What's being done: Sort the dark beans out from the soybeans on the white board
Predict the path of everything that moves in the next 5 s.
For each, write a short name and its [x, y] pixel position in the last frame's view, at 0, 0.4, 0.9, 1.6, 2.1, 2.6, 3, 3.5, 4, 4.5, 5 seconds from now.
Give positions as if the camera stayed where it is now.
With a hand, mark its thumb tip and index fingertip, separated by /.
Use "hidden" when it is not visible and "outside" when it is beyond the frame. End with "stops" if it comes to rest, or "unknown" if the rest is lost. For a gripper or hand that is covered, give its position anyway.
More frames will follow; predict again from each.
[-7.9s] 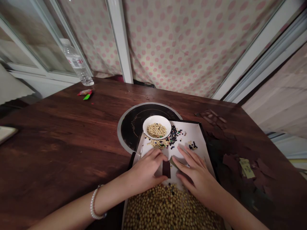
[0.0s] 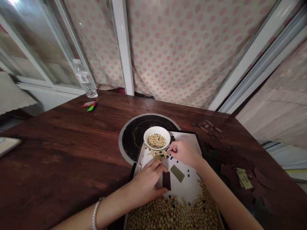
dark brown sandpaper piece: [166, 181] [166, 181] [167, 181] [167, 180] [168, 180] [167, 175] [167, 174] [168, 183] [168, 184] [167, 176] [167, 175]
olive green sandpaper piece: [177, 173] [178, 173] [178, 173] [178, 170] [180, 169] [169, 182] [168, 182] [167, 179] [168, 178] [166, 181] [166, 182]
right hand: [173, 151]/[171, 154] [173, 181]/[172, 183] [183, 174]/[182, 173] [182, 175]/[178, 169] [187, 176]/[182, 170] [180, 190]/[170, 186] [179, 190]/[168, 189] [179, 187]/[168, 189] [179, 187]/[170, 189] [179, 189]/[170, 192] [178, 190]/[171, 196]

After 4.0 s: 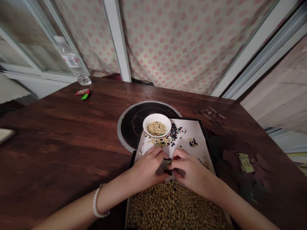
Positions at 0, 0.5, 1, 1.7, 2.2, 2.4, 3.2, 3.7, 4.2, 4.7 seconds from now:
dark brown sandpaper piece: [168, 171] [167, 162] [167, 162] [167, 161] [168, 171] [168, 170] [168, 170] [167, 162] [167, 161] [168, 172]

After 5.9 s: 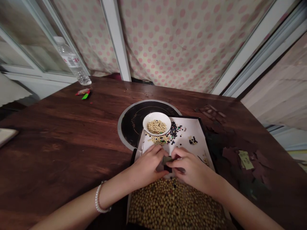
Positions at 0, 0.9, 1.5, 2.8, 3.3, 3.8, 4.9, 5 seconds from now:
dark brown sandpaper piece: [168, 167] [168, 168] [168, 165] [168, 164] [171, 170] [170, 171] [161, 138] [160, 137]
olive green sandpaper piece: [168, 160] [168, 161] [178, 159] hidden [178, 152] [178, 152] [178, 152] hidden
left hand: [166, 172]/[170, 160] [166, 172]/[170, 160] [168, 173]/[170, 159] [167, 173]/[169, 160] [166, 174]/[169, 160] [168, 180]/[180, 168] [162, 144]/[157, 130] [161, 143]/[154, 128]
right hand: [177, 169]/[170, 175] [178, 169]/[170, 175] [184, 164]/[175, 163] [174, 168]/[173, 173] [178, 165]/[175, 168] [166, 127]/[163, 124] [188, 152]/[183, 153] [185, 167]/[181, 168]

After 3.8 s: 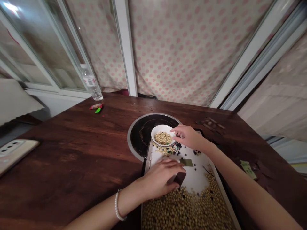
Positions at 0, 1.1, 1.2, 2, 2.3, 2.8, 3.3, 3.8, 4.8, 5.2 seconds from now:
dark brown sandpaper piece: [179, 179] [171, 147] [170, 145] [175, 171] [182, 176] [182, 175] [182, 175] [184, 179] [182, 184] [182, 184]
olive green sandpaper piece: [187, 162] [187, 162] hidden hidden hidden hidden [186, 160] [185, 159] [179, 173] [173, 179]
small handful of soybeans: hidden hidden hidden [191, 183] [184, 166] [181, 176] [180, 177] hidden hidden hidden
left hand: [178, 188]/[188, 176] [171, 153]/[166, 140] [171, 151]/[165, 138] [179, 180]/[182, 168] [180, 182]/[182, 165] [179, 182]/[181, 164] [178, 180]/[183, 165] [180, 176]/[184, 168] [165, 162]/[174, 165] [163, 164]/[173, 165]
right hand: [174, 138]/[171, 134] [194, 160]/[190, 161] [193, 175]/[189, 176] [194, 197]/[193, 202] [185, 173]/[179, 176] [185, 169]/[174, 170] [196, 168]/[191, 164] [193, 162]/[188, 160] [184, 183]/[181, 178] [181, 185]/[175, 184]

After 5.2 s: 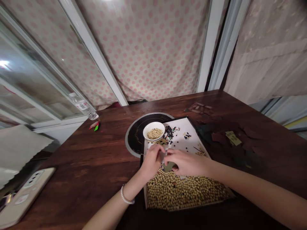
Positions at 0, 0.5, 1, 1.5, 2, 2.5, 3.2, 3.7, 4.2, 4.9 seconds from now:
olive green sandpaper piece: [169, 166] [173, 165] [176, 163] [174, 162] [172, 161] [171, 160] [172, 161] [173, 158] [175, 160] [175, 160]
left hand: [158, 157]/[166, 154] [162, 156]/[169, 157] [164, 157]/[172, 159] [163, 155]/[170, 157] [161, 156]/[169, 156] [164, 156]/[171, 157] [164, 156]/[170, 157] [164, 156]/[170, 157] [167, 155]/[170, 156] [166, 155]/[170, 156]
right hand: [175, 168]/[169, 170] [178, 168]/[176, 169] [181, 166]/[175, 166] [179, 166]/[172, 165] [179, 165]/[177, 171] [178, 164]/[175, 171] [177, 164]/[174, 169] [180, 172]/[171, 164] [182, 169]/[172, 164] [181, 169]/[173, 165]

